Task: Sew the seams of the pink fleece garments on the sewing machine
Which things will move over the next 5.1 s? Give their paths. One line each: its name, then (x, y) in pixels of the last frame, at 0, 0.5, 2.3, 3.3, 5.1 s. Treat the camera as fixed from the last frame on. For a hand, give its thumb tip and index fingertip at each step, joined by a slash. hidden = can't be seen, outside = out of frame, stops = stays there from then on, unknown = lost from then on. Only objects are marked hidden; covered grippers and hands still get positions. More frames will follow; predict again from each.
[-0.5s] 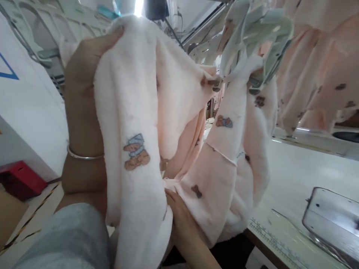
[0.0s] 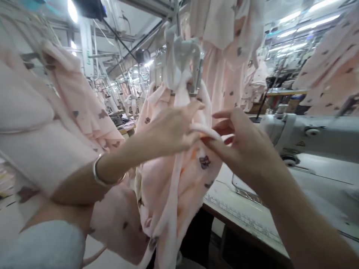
pink fleece garment with teddy bear print: (175, 176) (181, 166) (196, 149) (202, 158) hidden
left hand: (200, 136)/(209, 118) (223, 85)/(221, 96) (234, 186)/(228, 189) (264, 210)/(261, 206) unknown
right hand: (206, 137)/(212, 122) (189, 182)/(192, 180) unknown

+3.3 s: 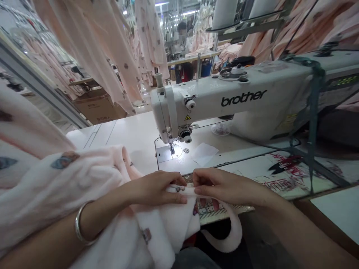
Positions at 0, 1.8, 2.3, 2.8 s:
pink fleece garment with teddy bear print: (104, 191) hidden (108, 178) (108, 178)

